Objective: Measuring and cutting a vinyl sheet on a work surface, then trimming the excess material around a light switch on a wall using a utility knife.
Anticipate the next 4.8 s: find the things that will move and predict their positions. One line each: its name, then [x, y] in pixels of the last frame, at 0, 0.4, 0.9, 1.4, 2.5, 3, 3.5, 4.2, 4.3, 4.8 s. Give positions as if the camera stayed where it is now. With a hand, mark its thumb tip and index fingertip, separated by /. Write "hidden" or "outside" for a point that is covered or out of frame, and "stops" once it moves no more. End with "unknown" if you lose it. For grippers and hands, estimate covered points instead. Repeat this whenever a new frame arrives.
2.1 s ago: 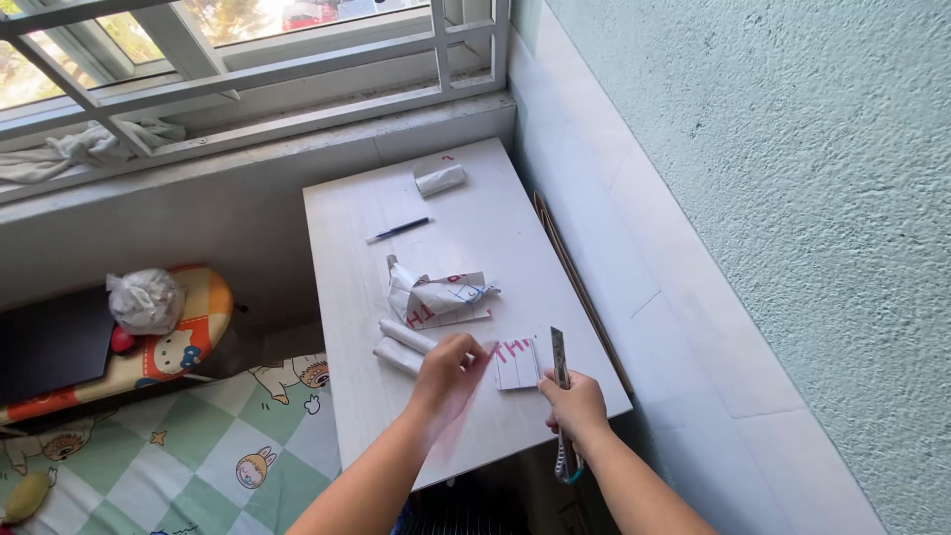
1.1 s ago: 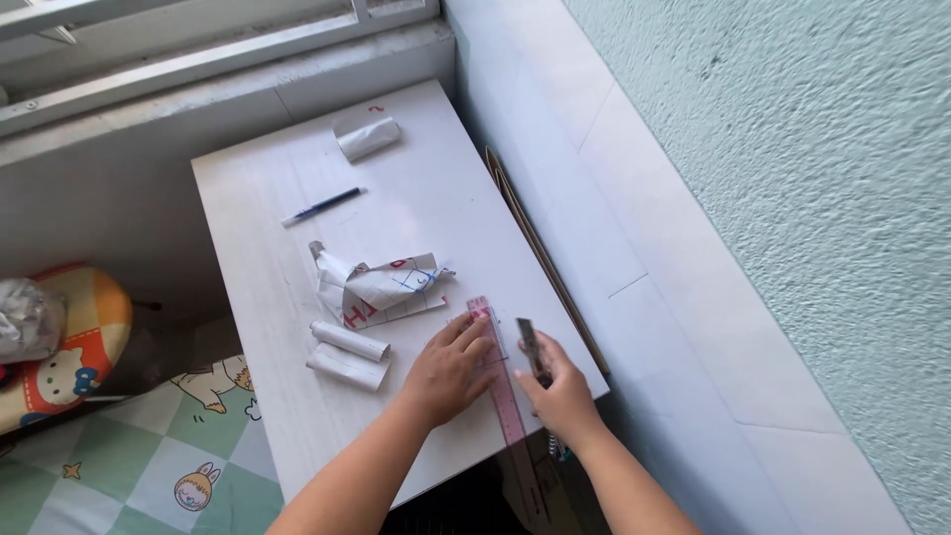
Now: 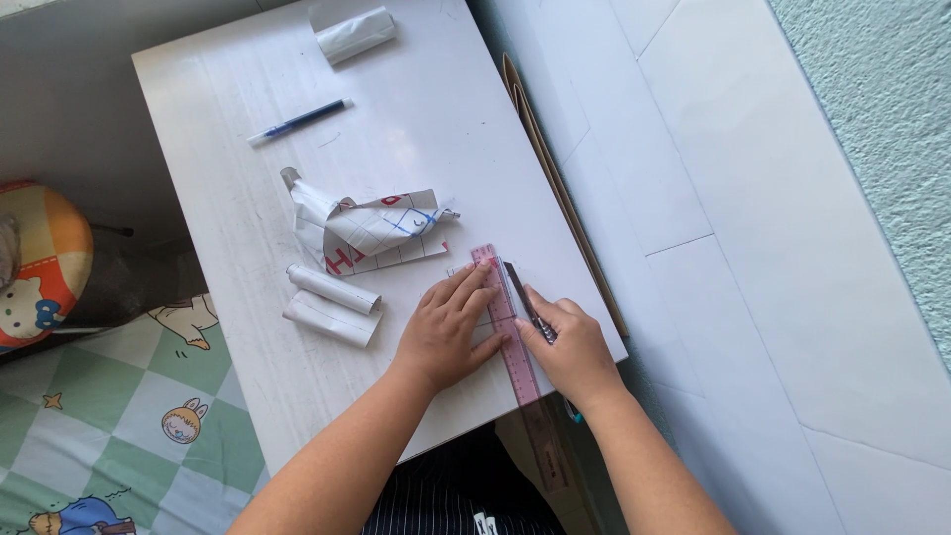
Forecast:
utility knife: [545, 337] [548, 337] [544, 339] [543, 339] [546, 336] [546, 336] [565, 377] [560, 353] [557, 354] [549, 356]
right hand: [521, 321]/[530, 293] [526, 316]/[535, 288] [522, 320]/[529, 292] [516, 320]/[524, 296] [524, 317]/[526, 295] [521, 316]/[525, 295] [537, 356]/[542, 330] [547, 353]/[558, 331] [544, 354]/[549, 336] [530, 356]/[535, 332]

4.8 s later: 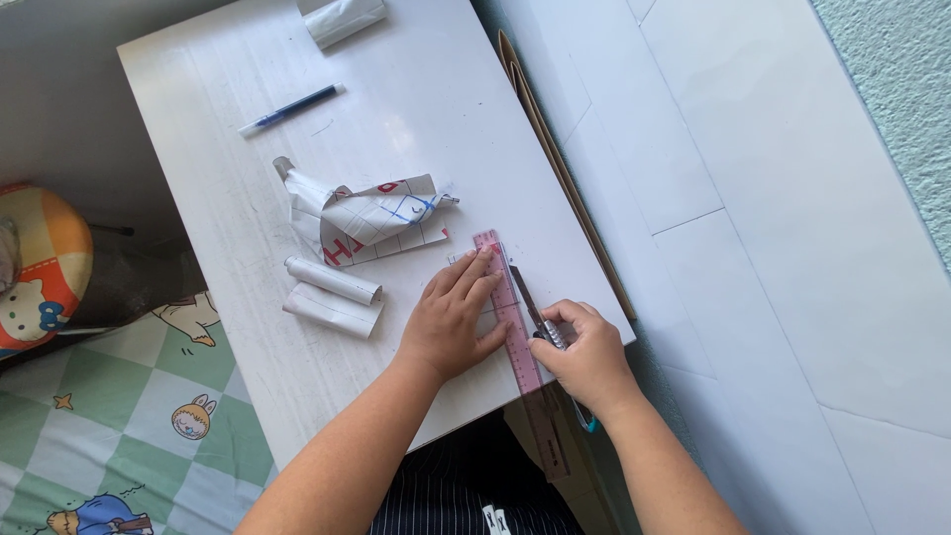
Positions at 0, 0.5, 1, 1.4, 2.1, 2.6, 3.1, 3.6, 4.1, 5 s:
utility knife: [554, 343] [555, 343] [563, 327] [532, 319] [528, 318] [529, 320] [530, 326] [535, 335] [539, 354] [556, 361]
right hand: [535, 344]/[539, 320] [531, 342]/[539, 321] [551, 320]/[554, 305] [533, 322]/[526, 270] [523, 318]/[518, 273] [526, 323]/[520, 276] [527, 330]/[523, 283] [531, 342]/[527, 293] [537, 362]/[531, 313] [553, 372]/[545, 312]

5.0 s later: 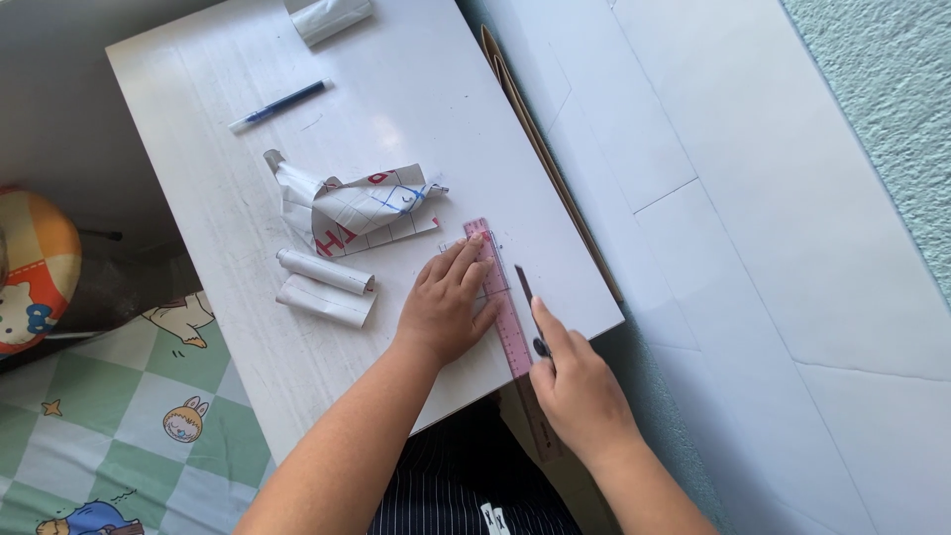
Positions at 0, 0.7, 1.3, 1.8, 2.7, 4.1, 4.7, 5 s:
utility knife: [548, 351] [519, 302] [525, 321] [531, 339] [545, 370] [527, 306] [525, 313] [525, 317]
right hand: [545, 361]/[536, 303] [517, 306]/[508, 260] [523, 327]/[517, 281] [530, 346]/[522, 299] [544, 383]/[529, 323] [529, 311]/[536, 303] [527, 322]/[533, 322] [528, 327]/[534, 327]

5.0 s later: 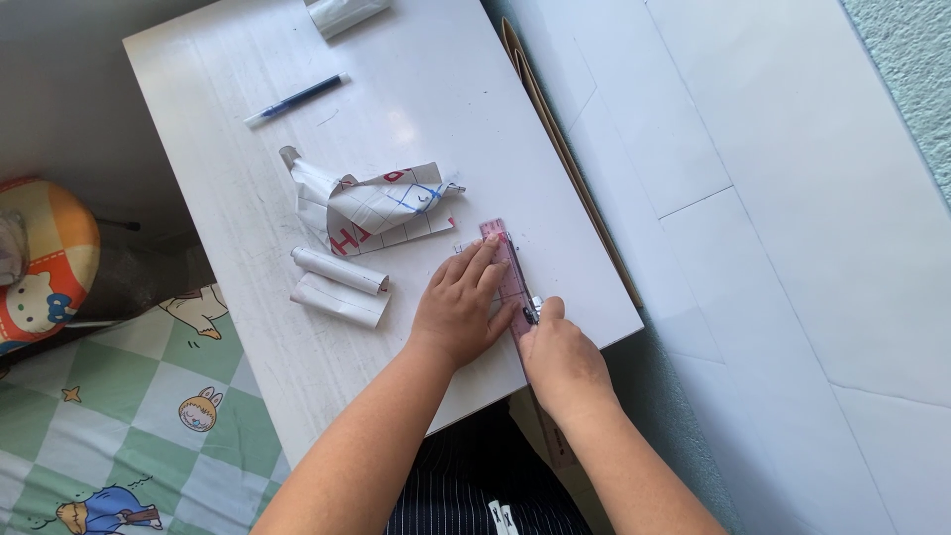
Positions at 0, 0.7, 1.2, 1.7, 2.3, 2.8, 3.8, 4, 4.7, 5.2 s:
utility knife: [538, 318] [546, 344] [553, 363] [573, 368] [536, 299] [542, 315] [559, 365] [563, 369] [550, 234] [544, 226]
right hand: [540, 329]/[546, 329] [545, 359]/[555, 360] [555, 377]/[563, 375] [573, 384]/[579, 377] [539, 309]/[542, 307] [545, 327]/[549, 326] [563, 379]/[571, 381] [566, 385]/[574, 386] [517, 258]/[558, 236] [514, 255]/[545, 229]

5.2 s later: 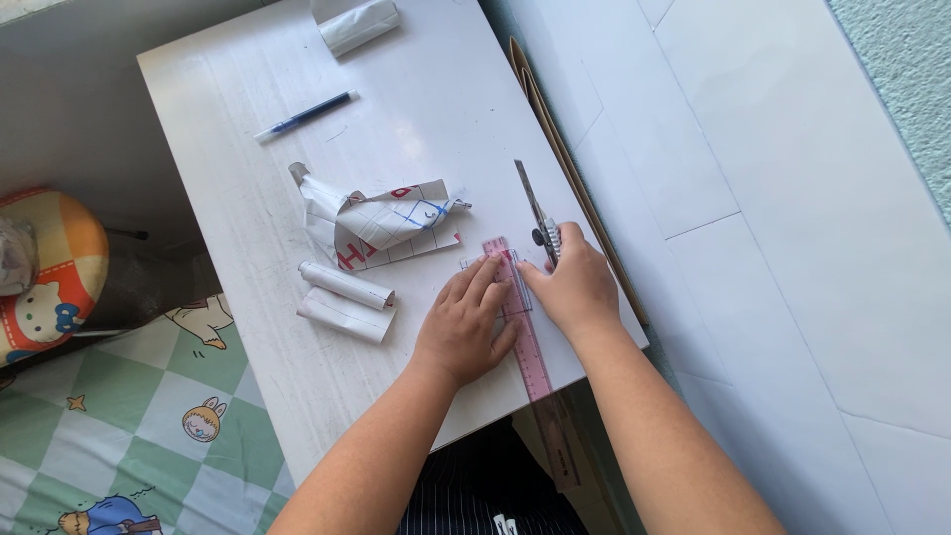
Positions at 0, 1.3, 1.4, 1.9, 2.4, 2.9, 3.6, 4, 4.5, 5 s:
utility knife: [550, 239] [540, 317] [540, 317] [543, 330] [541, 317] stops
right hand: [520, 268]/[551, 243] [545, 329]/[549, 329] [544, 328]/[548, 330] [548, 343]/[552, 343] [546, 329]/[550, 330] [549, 339]/[552, 342] stops

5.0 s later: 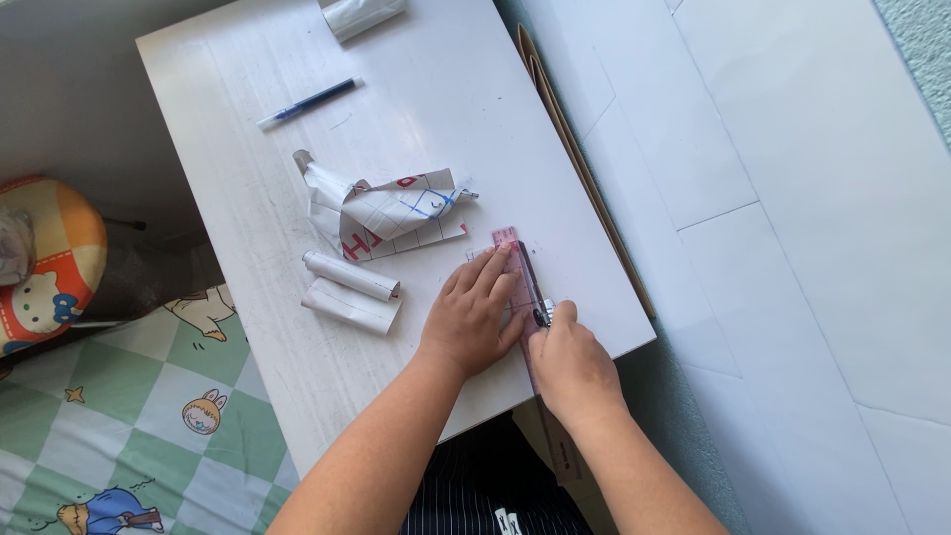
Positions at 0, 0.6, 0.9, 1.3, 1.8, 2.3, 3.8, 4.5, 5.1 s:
pink transparent ruler: [535, 351] [515, 351] [518, 354] [498, 345] [499, 348] [499, 348] hidden hidden hidden
utility knife: [547, 318] [570, 297] [574, 272] [560, 259] [565, 264] [528, 257] [721, 481] hidden hidden
small square vinyl piece: [501, 279] [470, 278] [466, 275] [446, 265] [448, 264] [448, 264] hidden hidden hidden
thin white vinyl strip: hidden [523, 267] [523, 267] [523, 267] [519, 255] [482, 219] hidden hidden outside
left hand: [523, 315]/[513, 280] [493, 307]/[492, 277] [506, 306]/[507, 280] [487, 292]/[496, 277] [498, 264]/[491, 264] [465, 229]/[475, 225] outside unknown
right hand: [552, 331]/[557, 333] [567, 316]/[575, 306] [573, 282]/[583, 270] [563, 281]/[574, 254] [567, 279]/[573, 252] [523, 282]/[539, 247] [915, 469]/outside outside outside

